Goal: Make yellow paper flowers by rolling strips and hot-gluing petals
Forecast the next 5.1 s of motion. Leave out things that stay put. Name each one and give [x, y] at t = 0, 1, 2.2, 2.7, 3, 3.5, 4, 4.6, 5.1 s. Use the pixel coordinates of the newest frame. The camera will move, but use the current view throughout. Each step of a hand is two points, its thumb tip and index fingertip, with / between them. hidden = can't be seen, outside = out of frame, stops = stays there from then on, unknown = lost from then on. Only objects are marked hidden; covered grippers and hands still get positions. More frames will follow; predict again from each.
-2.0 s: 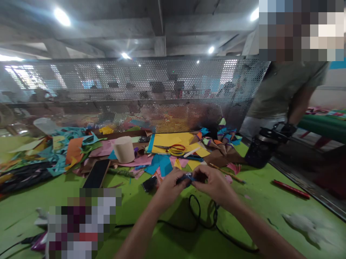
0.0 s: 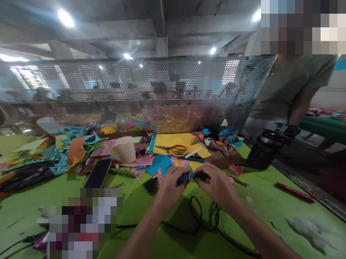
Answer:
small blue clay piece: hidden [207, 167] [205, 167] [210, 168] [206, 167] [207, 169] [202, 171] [203, 172] [198, 178]
left hand: [186, 180]/[191, 172] [187, 175]/[186, 167] [184, 172]/[183, 166] [184, 172]/[183, 166] [185, 173]/[184, 166] [185, 174]/[184, 168] [187, 175]/[186, 169] [183, 186]/[185, 174] [195, 180]/[198, 173]
right hand: [196, 177]/[195, 177] [210, 162]/[212, 165] [207, 164]/[211, 167] [210, 164]/[210, 163] [207, 163]/[210, 164] [209, 160]/[208, 164] [204, 164]/[205, 167] [205, 163]/[203, 166] [196, 169]/[192, 163]

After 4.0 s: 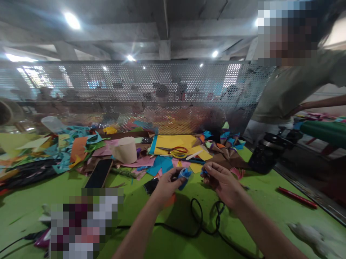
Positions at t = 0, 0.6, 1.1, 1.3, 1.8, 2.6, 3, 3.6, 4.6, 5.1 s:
blue clay packet: [184, 176] [183, 183] [185, 184] [183, 184] [182, 185] stops
small blue clay piece: [204, 173] [204, 174] [200, 180] hidden hidden hidden hidden hidden hidden hidden
left hand: [188, 177]/[187, 170] [183, 188]/[186, 176] [196, 182]/[199, 175] [193, 180]/[196, 178] [191, 179]/[195, 178] [179, 167]/[178, 167] [185, 170]/[183, 168] [182, 171]/[183, 169] [183, 174]/[186, 172] [181, 171]/[183, 172]
right hand: [205, 166]/[206, 169] [207, 166]/[205, 168] [198, 171]/[194, 165] [196, 173]/[193, 168] [193, 174]/[190, 170] [201, 168]/[188, 166] [196, 174]/[184, 170] [196, 173]/[185, 170] [199, 172]/[191, 165] [200, 171]/[191, 164]

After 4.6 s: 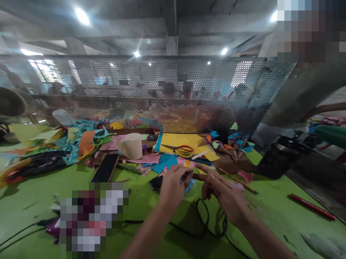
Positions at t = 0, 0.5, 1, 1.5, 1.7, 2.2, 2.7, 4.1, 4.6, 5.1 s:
left hand: [190, 174]/[193, 172] [188, 171]/[189, 172] [195, 171]/[192, 172] [194, 169]/[193, 165] [206, 174]/[210, 169] [211, 173]/[209, 162] [177, 166]/[183, 164] [179, 161]/[191, 149] [183, 160]/[188, 146] [182, 157]/[189, 144]
right hand: [208, 173]/[198, 164] [209, 172]/[198, 164] [208, 174]/[198, 164] [210, 168]/[203, 160] [214, 155]/[208, 147] [206, 149]/[202, 138] [222, 229]/[215, 223] [175, 189]/[176, 153] [186, 170]/[184, 140] [190, 148]/[191, 127]

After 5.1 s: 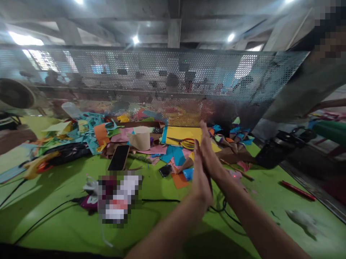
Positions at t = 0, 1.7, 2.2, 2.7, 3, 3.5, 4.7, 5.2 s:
small blue clay piece: hidden hidden hidden [191, 160] [192, 157] [192, 153] [194, 171] [195, 169]
left hand: [193, 148]/[198, 137] [183, 152]/[184, 147] [186, 145]/[190, 135] [178, 143]/[192, 135] [175, 143]/[186, 133] [179, 144]/[193, 136] [178, 148]/[193, 141] [183, 164]/[194, 145]
right hand: [202, 141]/[202, 123] [183, 141]/[182, 124] [182, 136]/[182, 121] [184, 126]/[181, 118] [177, 144]/[176, 131] [188, 134]/[186, 123] [195, 177]/[187, 163] [182, 174]/[176, 149]

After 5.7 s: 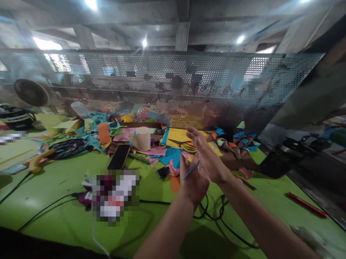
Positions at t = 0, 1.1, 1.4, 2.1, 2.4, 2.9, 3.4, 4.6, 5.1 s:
small blue clay piece: [191, 170] [212, 162] [207, 166] [204, 166] [205, 166] [206, 166] [204, 165] [201, 165] [201, 163]
yellow and brown craft cone: hidden [188, 165] [187, 163] [190, 161] [198, 154] [198, 154] [199, 155] [199, 156] [197, 157]
left hand: [187, 152]/[206, 147] [190, 168]/[185, 167] [187, 166]/[184, 167] [191, 164]/[186, 163] [198, 163]/[196, 153] [200, 165]/[195, 154] [198, 157]/[198, 157] [197, 157]/[198, 160] [194, 155]/[195, 157]
right hand: [194, 140]/[187, 126] [211, 152]/[211, 152] [206, 156]/[206, 156] [202, 158]/[202, 159] [205, 157]/[204, 159] [206, 159]/[204, 160] [205, 161]/[203, 161] stops

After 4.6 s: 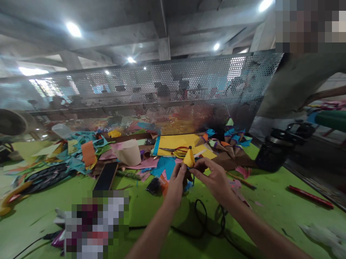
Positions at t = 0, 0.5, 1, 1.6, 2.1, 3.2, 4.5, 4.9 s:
small blue clay piece: [192, 173] [191, 171] [190, 169] [187, 166] [188, 166] [189, 167] [187, 170] [187, 169]
left hand: [187, 164]/[188, 167] [183, 163]/[185, 164] [183, 163]/[189, 167] [179, 160]/[190, 167] [182, 162]/[188, 171] [183, 162]/[185, 178] stops

